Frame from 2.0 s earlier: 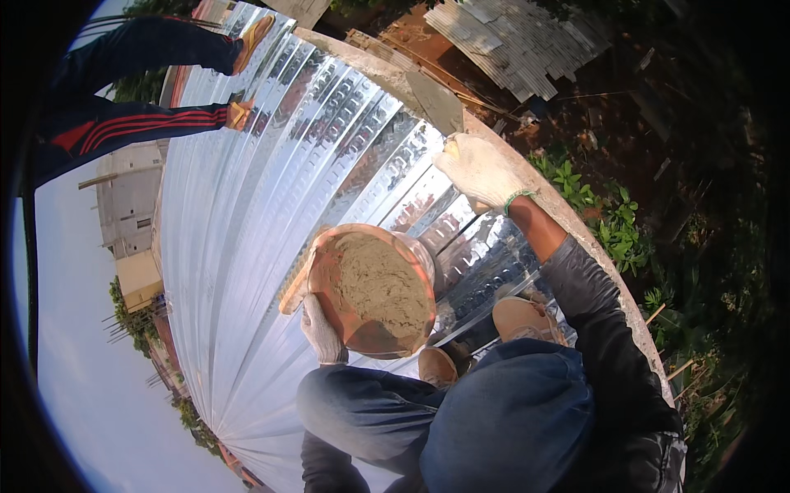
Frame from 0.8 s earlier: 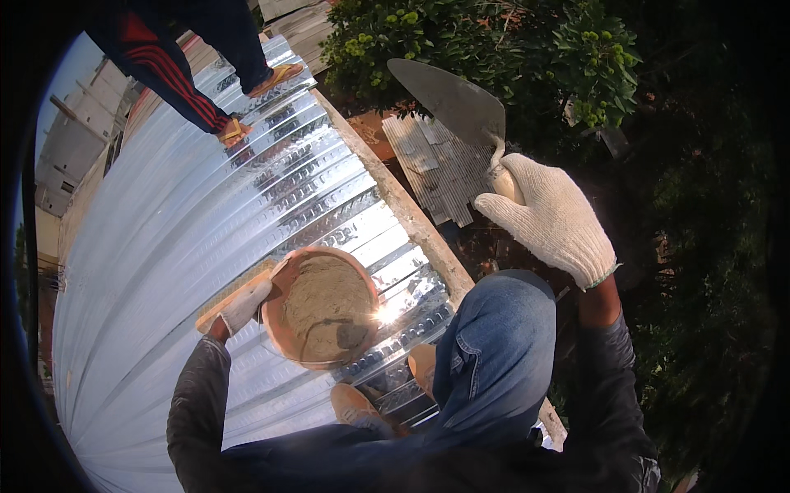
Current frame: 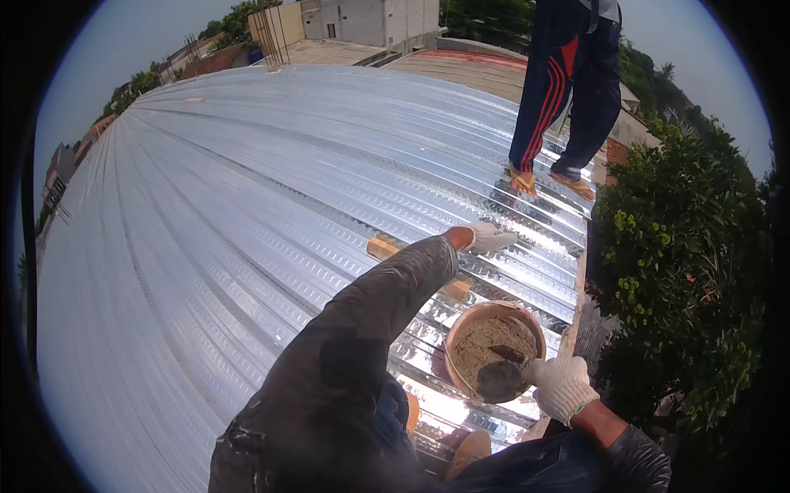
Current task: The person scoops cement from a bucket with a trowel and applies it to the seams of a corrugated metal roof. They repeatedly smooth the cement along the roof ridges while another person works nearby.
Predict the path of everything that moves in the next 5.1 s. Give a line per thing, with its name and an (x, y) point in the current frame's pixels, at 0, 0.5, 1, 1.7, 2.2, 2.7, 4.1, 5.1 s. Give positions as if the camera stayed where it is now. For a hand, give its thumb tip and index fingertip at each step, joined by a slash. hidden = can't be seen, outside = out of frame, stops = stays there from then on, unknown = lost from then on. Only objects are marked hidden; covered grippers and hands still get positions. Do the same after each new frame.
left hand: (516, 239)/(497, 244) (328, 119)/(358, 138) (497, 250)/(484, 237) (447, 243)/(436, 230) (473, 307)/(479, 301) (454, 283)/(447, 270) (444, 249)/(435, 241) (448, 249)/(444, 243)
right hand: (540, 390)/(535, 382) (531, 389)/(543, 380) (525, 383)/(531, 379) (522, 403)/(533, 376) (523, 396)/(534, 374) (527, 400)/(534, 385) (511, 389)/(514, 372) (512, 385)/(517, 379)

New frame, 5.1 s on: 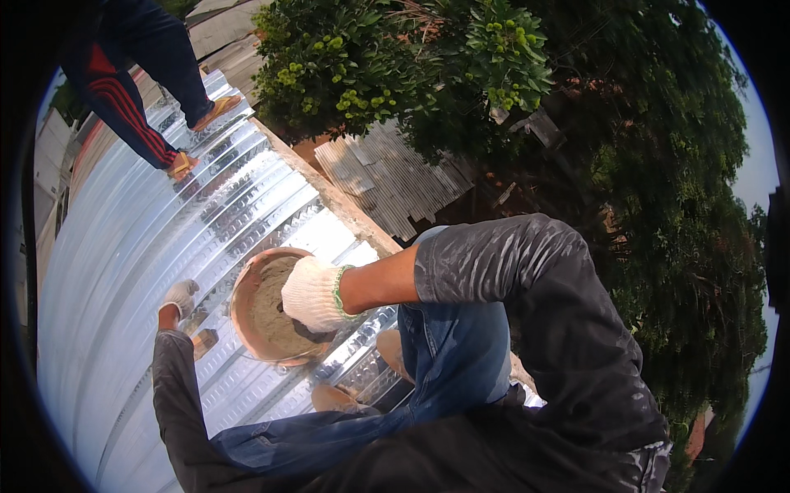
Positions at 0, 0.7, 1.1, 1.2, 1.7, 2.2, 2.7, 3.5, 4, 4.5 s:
left hand: (197, 295)/(193, 294) (208, 301)/(204, 296) (205, 301)/(202, 298) (204, 304)/(199, 300) (207, 300)/(202, 297) (200, 306)/(196, 303) (203, 280)/(201, 300) (195, 300)/(195, 301) (202, 301)/(200, 302) (203, 301)/(199, 303)

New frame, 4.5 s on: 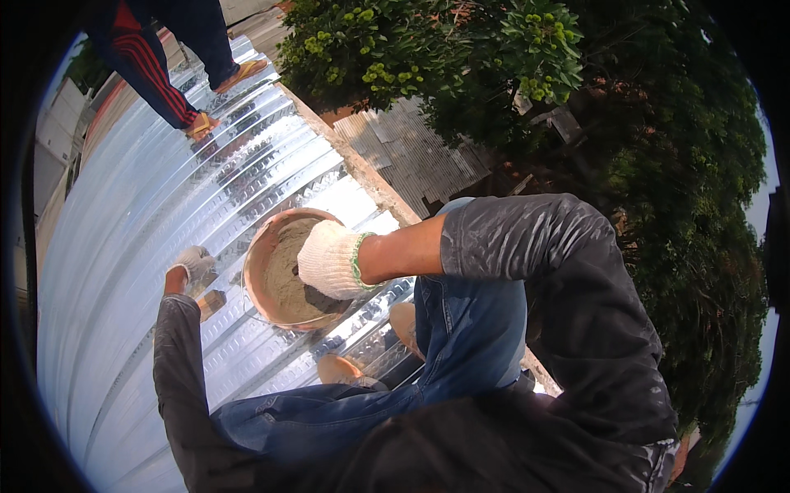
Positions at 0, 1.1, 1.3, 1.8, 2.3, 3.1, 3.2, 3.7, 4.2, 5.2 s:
orange bucket of cement: (300, 269) (305, 267) (300, 274) (276, 289) stops
steel trowel with wooden handle: (298, 270) (377, 164) (426, 187) (414, 211) (404, 207) (412, 236) (410, 239) (411, 242) (417, 235) (379, 177)
left hand: (211, 262)/(207, 264) (253, 229)/(259, 241) (249, 249)/(252, 264) (224, 260)/(234, 266) (219, 262)/(230, 271) (221, 260)/(231, 270) (221, 257)/(231, 268) (220, 258)/(230, 268) (222, 258)/(232, 265) (224, 260)/(234, 272)
right hand: (338, 282)/(333, 274) (444, 200)/(430, 164) (450, 232)/(450, 216) (427, 247)/(429, 241) (428, 234)/(424, 225) (429, 278)/(430, 268) (421, 281)/(423, 270) (433, 285)/(432, 276) (430, 276)/(433, 261) (379, 213)/(380, 208)

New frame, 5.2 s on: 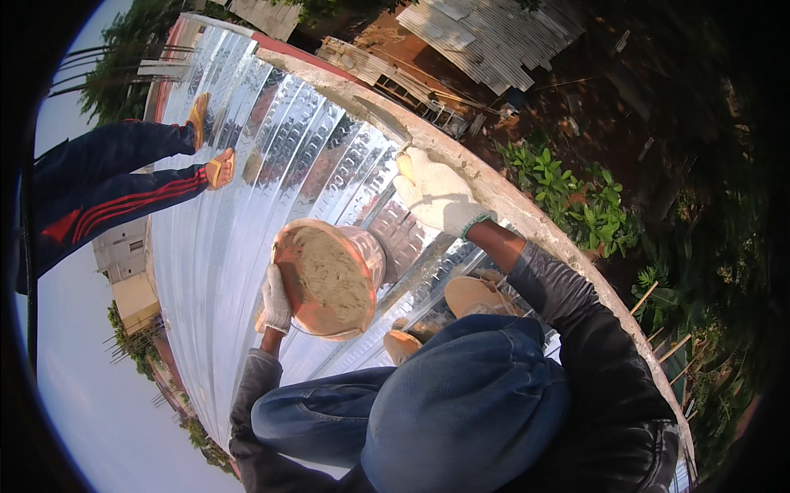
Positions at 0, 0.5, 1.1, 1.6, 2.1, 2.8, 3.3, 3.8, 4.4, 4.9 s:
orange bucket of cement: (326, 279) (327, 284) (334, 283) (339, 276) (341, 268) (346, 257) (327, 273) (331, 266) (262, 197) (256, 177)
steel trowel with wooden handle: (388, 128) (362, 126) (352, 115) (416, 191) (421, 199) (376, 140) (270, 126) (270, 170) (257, 101) (284, 39)
left hand: (271, 268)/(289, 267) (277, 272)/(287, 270) (279, 272)/(292, 272) (283, 266)/(299, 266) (288, 259)/(299, 261) (301, 266)/(312, 258) (302, 284)/(315, 278) (307, 302)/(312, 292) (215, 210)/(225, 213) (223, 183)/(225, 193)
right hand: (399, 181)/(405, 165) (364, 172)/(370, 163) (355, 159)/(359, 145) (422, 263)/(435, 244) (420, 260)/(433, 249) (374, 169)/(388, 183) (295, 169)/(313, 158) (289, 198)/(308, 197) (259, 139)/(273, 141) (288, 67)/(303, 65)

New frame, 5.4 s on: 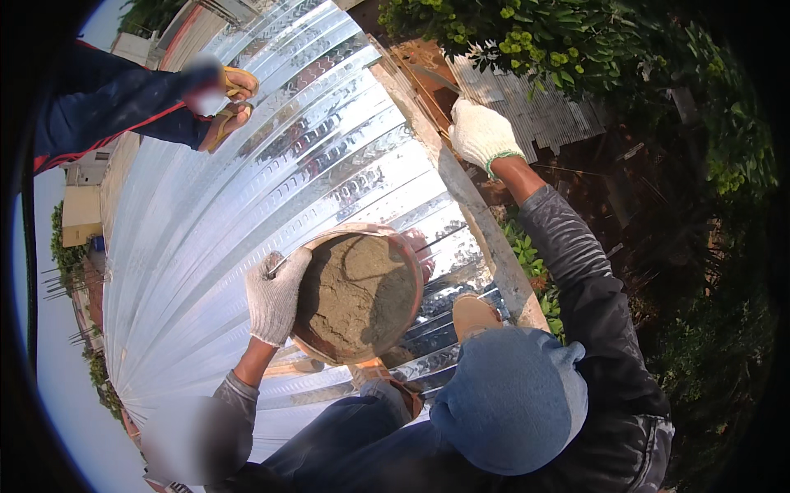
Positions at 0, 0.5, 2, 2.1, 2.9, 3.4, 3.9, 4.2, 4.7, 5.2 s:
steel trowel with wooden handle: (453, 84) (411, 100) (431, 88) (444, 95) (497, 136) (440, 100) (413, 95) (418, 100) (410, 100) (405, 113)
left hand: (303, 253)/(289, 280) (291, 260)/(277, 286) (291, 257)/(279, 281) (286, 257)/(275, 282) (288, 249)/(282, 271) (299, 244)/(289, 269) stops
right hand: (454, 125)/(461, 120) (421, 138)/(425, 134) (420, 112)/(428, 122) (431, 128)/(442, 132) (493, 181)/(504, 177) (415, 155)/(428, 144) (395, 155)/(404, 143) (397, 149)/(407, 137) (399, 161)/(405, 153) (401, 172)/(406, 168)

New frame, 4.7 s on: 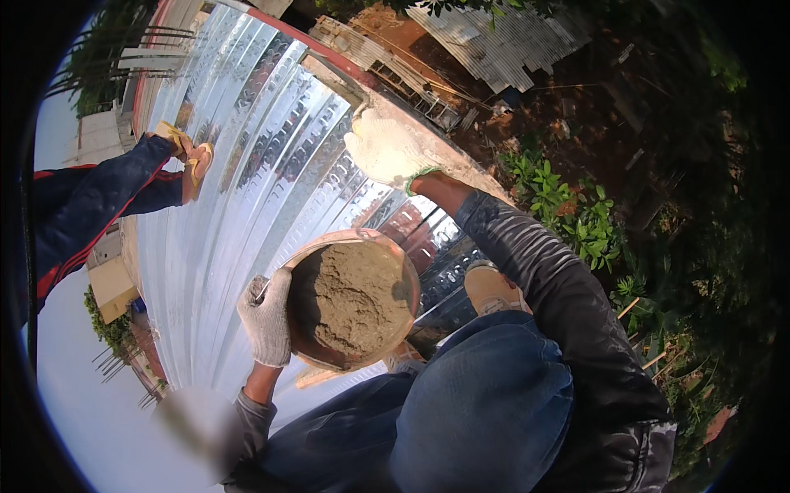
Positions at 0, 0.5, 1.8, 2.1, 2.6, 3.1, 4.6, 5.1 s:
steel trowel with wooden handle: (342, 84) (349, 95) (349, 76) (358, 53) (397, 97) (439, 85) (385, 315) (370, 293)
left hand: (281, 273)/(278, 298) (281, 272)/(277, 299) (285, 268)/(280, 295) (283, 273)/(279, 297) (280, 269)/(278, 294) (278, 271)/(282, 285) (278, 251)/(290, 258) (276, 243)/(288, 255)
right hand: (354, 150)/(360, 138) (367, 156)/(373, 148) (356, 125)/(367, 116) (356, 99)/(365, 94) (401, 130)/(415, 137) (451, 136)/(469, 136) (417, 334)/(437, 331) (421, 311)/(424, 296)

